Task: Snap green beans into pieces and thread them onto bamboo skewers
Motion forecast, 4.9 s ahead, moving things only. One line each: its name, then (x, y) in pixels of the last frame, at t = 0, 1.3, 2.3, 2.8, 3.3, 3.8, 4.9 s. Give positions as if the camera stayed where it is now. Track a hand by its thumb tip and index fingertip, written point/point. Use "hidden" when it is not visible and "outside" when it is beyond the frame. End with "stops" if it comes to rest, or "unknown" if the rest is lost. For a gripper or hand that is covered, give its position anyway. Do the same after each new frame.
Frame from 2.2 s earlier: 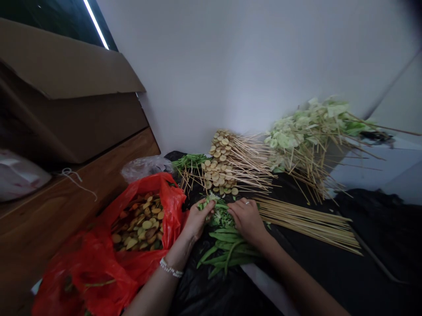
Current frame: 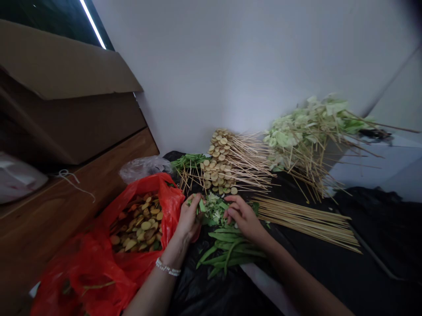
green bean: hidden hidden hidden (224, 208) (226, 211) (223, 212) (238, 206)
handful of snapped green bean pieces: (200, 206) (212, 212) (200, 210) (203, 207) (213, 215) stops
left hand: (203, 195)/(203, 201) (226, 214)/(223, 214) (201, 197)/(203, 197) (216, 206)/(213, 206) (224, 215)/(226, 213) (222, 215)/(224, 215) (228, 219)/(229, 218)
right hand: (228, 209)/(225, 202) (226, 209)/(224, 210) (232, 230)/(233, 230) (232, 211)/(230, 216) (236, 213)/(231, 216) (226, 216)/(226, 218) (250, 190)/(247, 190)

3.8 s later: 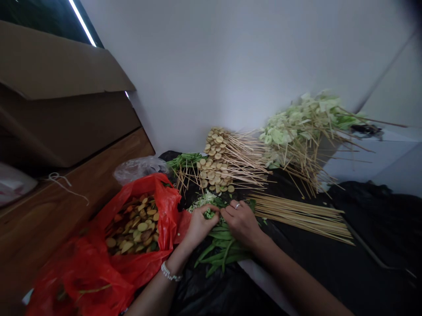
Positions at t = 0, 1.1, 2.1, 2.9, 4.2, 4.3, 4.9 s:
green bean: (220, 211) (234, 204) (221, 210) (237, 206) (219, 213) (219, 212) (222, 203)
handful of snapped green bean pieces: (209, 214) (211, 216) (207, 213) (204, 206) (208, 215) (207, 214) (203, 209)
left hand: (219, 214)/(221, 214) (225, 217)/(226, 216) (220, 212)/(220, 213) (213, 206)/(210, 200) (221, 215)/(220, 217) (221, 214)/(220, 216) (208, 198)/(209, 199)
right hand: (223, 214)/(223, 216) (245, 188)/(243, 188) (227, 210)/(225, 215) (242, 188)/(242, 187) (227, 213)/(223, 217) (227, 214)/(222, 216) (227, 204)/(221, 201)

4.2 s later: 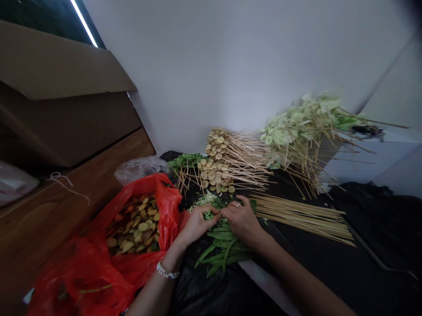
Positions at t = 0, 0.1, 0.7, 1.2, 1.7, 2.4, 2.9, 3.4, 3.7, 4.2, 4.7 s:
green bean: (220, 213) (220, 212) (223, 203) (221, 204) hidden hidden hidden hidden hidden hidden hidden
green bean: hidden hidden hidden hidden hidden (237, 195) (234, 198) (228, 197) (231, 196) (228, 201) (228, 205)
handful of snapped green bean pieces: (208, 215) (208, 214) (204, 209) (206, 209) (201, 213) (219, 209) hidden hidden hidden hidden hidden
left hand: (222, 215)/(221, 217) (222, 214)/(220, 216) (209, 198)/(210, 200) (218, 207)/(216, 207) (205, 199)/(205, 199) (229, 214)/(226, 212) (232, 206)/(233, 198) (225, 201)/(225, 200) (221, 196)/(220, 201) (221, 198)/(224, 194) (229, 209)/(229, 210)
right hand: (228, 214)/(223, 217) (228, 214)/(223, 217) (228, 205)/(221, 201) (223, 211)/(220, 198) (231, 227)/(234, 230) (240, 196)/(238, 200) (238, 198)/(235, 196) (235, 203)/(229, 190) (247, 188)/(240, 189) (235, 202)/(235, 204) (233, 207)/(232, 210)

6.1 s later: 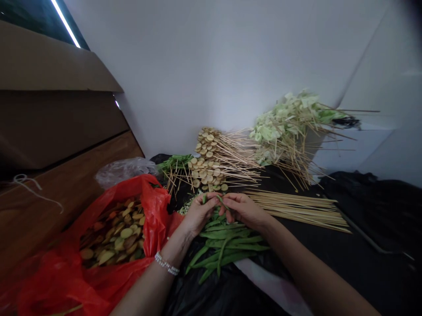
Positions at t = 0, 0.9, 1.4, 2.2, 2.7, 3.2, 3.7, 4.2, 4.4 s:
green bean: hidden hidden hidden hidden hidden (215, 214) (222, 198) (222, 202) (220, 202)
handful of snapped green bean pieces: (204, 199) (196, 194) (202, 198) (206, 195) (202, 200) (201, 203) (204, 200) (213, 209) (208, 204)
left hand: (220, 199)/(220, 197) (209, 190)/(206, 193) (216, 194)/(214, 198) (208, 190)/(209, 197) (205, 193)/(209, 190) (205, 191)/(205, 193) (217, 197)/(218, 201) (219, 208)/(226, 205) (217, 205)/(222, 205)
right hand: (222, 200)/(220, 207) (231, 192)/(233, 198) (224, 201)/(221, 208) (233, 196)/(232, 201) (226, 221)/(225, 225) (227, 215)/(226, 215) (229, 200)/(227, 199) (225, 203)/(226, 206) (223, 203)/(224, 208)

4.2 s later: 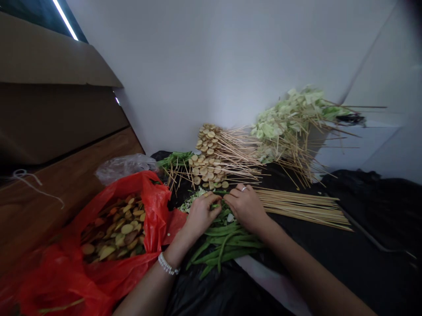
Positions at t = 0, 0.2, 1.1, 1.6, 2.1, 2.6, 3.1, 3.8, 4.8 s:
green bean: (222, 199) (220, 198) (234, 190) (223, 201) (233, 202) (227, 196) (222, 199) (223, 193) hidden
handful of snapped green bean pieces: (214, 205) (208, 201) (212, 203) (214, 206) (202, 194) (211, 202) (210, 202) (206, 199) (200, 203)
left hand: (220, 205)/(227, 202) (218, 202)/(223, 202) (227, 203)/(227, 204) (223, 206)/(225, 205) (216, 191)/(214, 198) (225, 199)/(226, 204) (222, 200)/(225, 203) (222, 196)/(222, 194) (202, 188)/(203, 189)
right hand: (226, 200)/(227, 203) (224, 200)/(225, 205) (242, 180)/(239, 175) (227, 203)/(228, 205) (230, 188)/(227, 189) (229, 190)/(230, 188) (226, 201)/(225, 204) (223, 199)/(218, 186) (224, 216)/(220, 220)

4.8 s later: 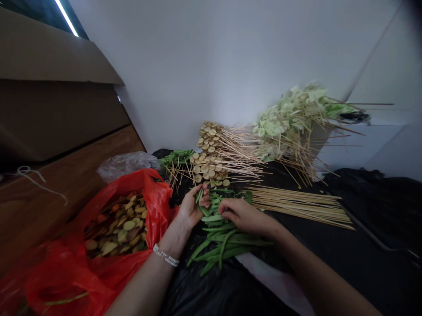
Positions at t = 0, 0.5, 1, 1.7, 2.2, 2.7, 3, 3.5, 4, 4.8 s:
green bean: (214, 218) (224, 192) (224, 193) (218, 198) (221, 188) (251, 180) (252, 179) (239, 186) (225, 199) (227, 194)
handful of snapped green bean pieces: (201, 201) (200, 193) (208, 197) (209, 219) (208, 217) (206, 223) (206, 220) (214, 203) (215, 204) (207, 198)
left hand: (203, 186)/(204, 187) (214, 186)/(214, 186) (223, 193)/(222, 196) (217, 198)/(213, 199) (215, 191)/(211, 196) (216, 211)/(214, 211) (219, 206)/(218, 213) (230, 205)/(231, 207) (226, 204)/(228, 206) (225, 198)/(226, 200)
right hand: (225, 214)/(221, 218) (231, 192)/(228, 193) (228, 195)/(224, 197) (223, 201)/(216, 197) (227, 191)/(223, 190) (251, 170)/(250, 174) (254, 169)/(253, 172) (242, 178)/(242, 169) (228, 196)/(220, 191) (232, 187)/(228, 189)

